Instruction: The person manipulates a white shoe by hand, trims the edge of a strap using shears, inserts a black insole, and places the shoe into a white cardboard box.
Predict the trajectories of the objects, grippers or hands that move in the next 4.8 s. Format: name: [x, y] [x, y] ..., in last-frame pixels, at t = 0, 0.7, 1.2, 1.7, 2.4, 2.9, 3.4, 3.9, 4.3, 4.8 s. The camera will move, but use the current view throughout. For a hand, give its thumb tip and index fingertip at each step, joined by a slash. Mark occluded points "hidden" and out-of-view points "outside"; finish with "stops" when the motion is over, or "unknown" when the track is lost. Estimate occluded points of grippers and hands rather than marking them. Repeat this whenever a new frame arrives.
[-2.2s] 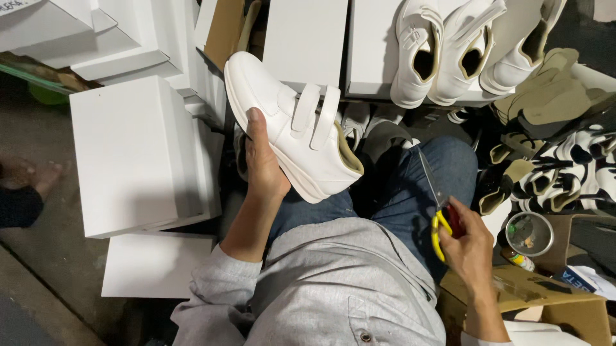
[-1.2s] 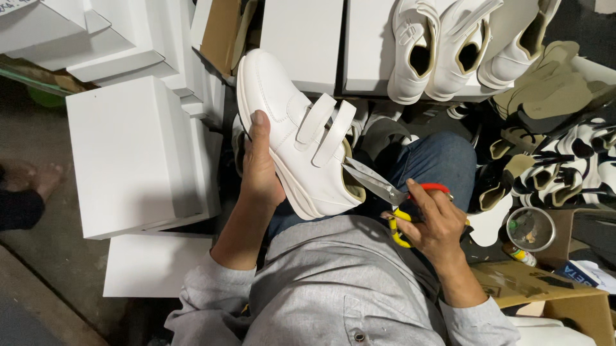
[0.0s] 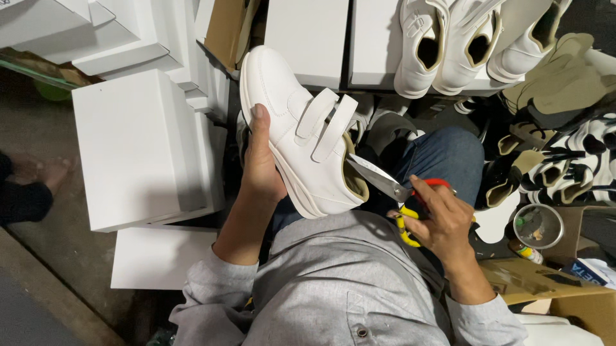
white velcro-strap shoe: [300, 135] [295, 127] [290, 125] [286, 125] [291, 140] [289, 134] [306, 131] [311, 124] [303, 133] [303, 135]
red and yellow handled shears: [402, 195] [400, 204] [407, 204] [409, 204] [370, 220] [393, 208] [347, 174] [359, 171] [386, 204] [378, 226]
left hand: [270, 97]/[275, 93] [261, 115]/[264, 95] [257, 122]/[260, 101] [245, 115]/[266, 90] [244, 120]/[328, 136] [243, 138]/[302, 110] [272, 152]/[224, 127] [328, 171]/[315, 146] [330, 179]/[315, 176] [334, 183]/[318, 179]
right hand: [400, 221]/[413, 187] [390, 232]/[395, 196] [396, 226]/[407, 199] [400, 221]/[400, 199] [360, 247]/[374, 208] [399, 230]/[377, 209] [344, 197]/[355, 165] [345, 188]/[363, 164] [415, 214]/[368, 212] [407, 224]/[362, 244]

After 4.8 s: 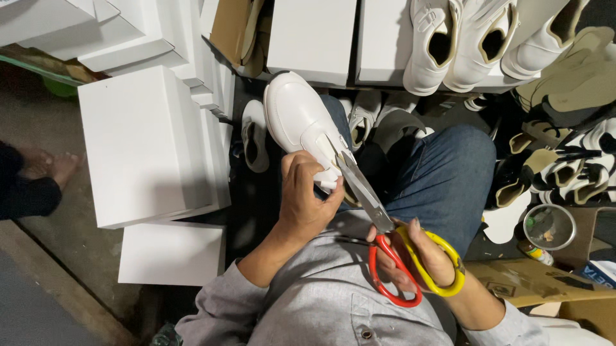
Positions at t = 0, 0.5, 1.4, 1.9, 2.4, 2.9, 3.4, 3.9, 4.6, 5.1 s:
white velcro-strap shoe: [308, 133] [309, 133] [309, 133] [309, 133] [308, 131] [310, 132] [324, 140] stops
red and yellow handled shears: [384, 226] [383, 226] [383, 227] [385, 228] [383, 226] [406, 213] [393, 210] [380, 210] [370, 198] [366, 192]
left hand: [339, 182]/[323, 178] [340, 183]/[324, 180] [339, 183]/[324, 179] [341, 184]/[325, 181] [340, 182]/[323, 176] [318, 178]/[310, 171] [295, 145]/[302, 140] [304, 163]/[290, 161] [311, 165]/[314, 161] [306, 166]/[315, 158]
right hand: [414, 224]/[367, 244] [411, 229]/[366, 244] [414, 229]/[366, 246] [415, 229]/[367, 247] [398, 229]/[369, 244] [427, 228]/[387, 220] [383, 236]/[395, 206] [372, 229]/[380, 204] [372, 223]/[373, 191] [368, 216]/[365, 184]

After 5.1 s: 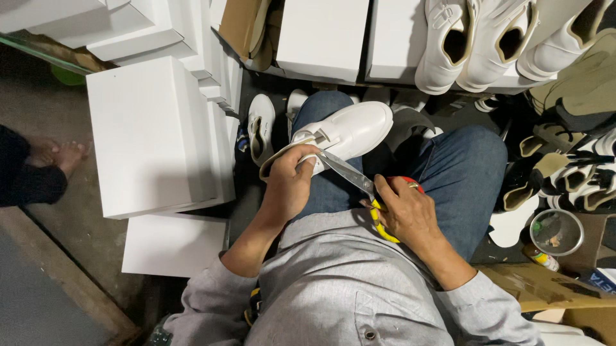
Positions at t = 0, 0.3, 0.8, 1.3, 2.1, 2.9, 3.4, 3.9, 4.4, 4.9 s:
white velcro-strap shoe: [334, 137] [334, 137] [334, 137] [335, 141] [338, 151] [342, 131] [346, 133] [336, 132] [333, 140] [336, 144]
red and yellow handled shears: [372, 190] [372, 189] [371, 192] [383, 195] [465, 173] [599, 305] [542, 314] [502, 320] stops
black and grey sheet of insole material: [411, 125] [411, 125] [411, 125] [411, 125] [411, 125] [411, 125] [411, 125] [411, 125] [409, 121] [430, 117]
left hand: [313, 163]/[323, 155] [312, 164]/[322, 156] [313, 164]/[320, 155] [317, 167]/[322, 160] [324, 167]/[322, 141] [324, 160]/[320, 124] [330, 160]/[325, 119] [319, 158]/[315, 120] [322, 170]/[312, 129] [348, 186]/[334, 160]
right hand: [374, 215]/[372, 183] [370, 211]/[373, 183] [366, 215]/[370, 187] [375, 219]/[385, 189] [459, 197]/[482, 171] [586, 313]/[606, 320] [494, 312]/[515, 321] [585, 260]/[590, 254] [389, 124]/[401, 122] [430, 146]/[427, 145]

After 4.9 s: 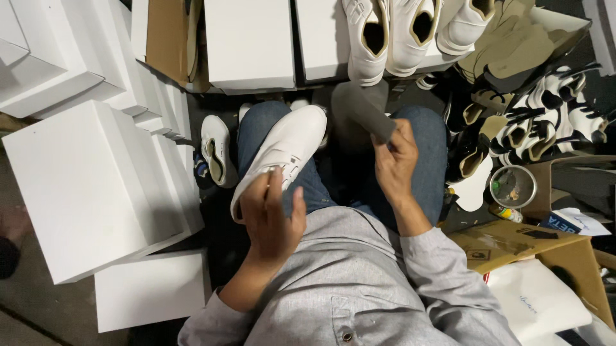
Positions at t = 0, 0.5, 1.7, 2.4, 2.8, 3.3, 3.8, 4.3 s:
black and grey sheet of insole material: [361, 113] [330, 141] [400, 211] outside [500, 189] hidden hidden hidden
left hand: [301, 195]/[279, 174] [305, 183]/[309, 168] [373, 214]/[361, 211] [348, 216]/[351, 207] [343, 229]/[350, 215] [337, 226]/[339, 209] [341, 225]/[339, 221] [337, 230]/[341, 212]
right hand: [375, 137]/[371, 137] [327, 197]/[320, 180] [394, 225]/[392, 224] outside [481, 200]/[485, 192] [609, 194]/outside [458, 188]/[462, 192] [439, 192]/[442, 203]

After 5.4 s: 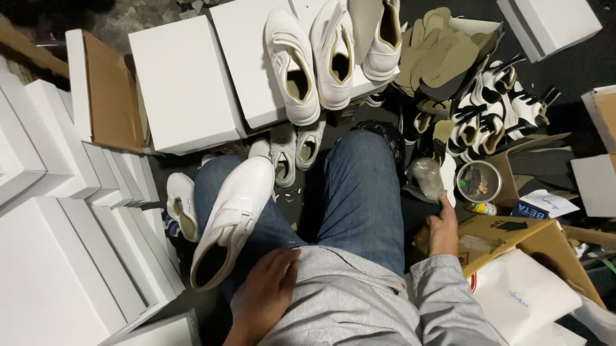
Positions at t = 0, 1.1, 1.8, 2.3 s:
white velcro-strap shoe: [231, 219] [232, 208] stops
left hand: [296, 272]/[301, 262] [229, 251]/[221, 228] [249, 242]/[238, 210] [243, 241]/[245, 211]
right hand: [431, 224]/[441, 197] [417, 210]/[429, 215] [420, 219]/[421, 221] [429, 212]/[436, 214]

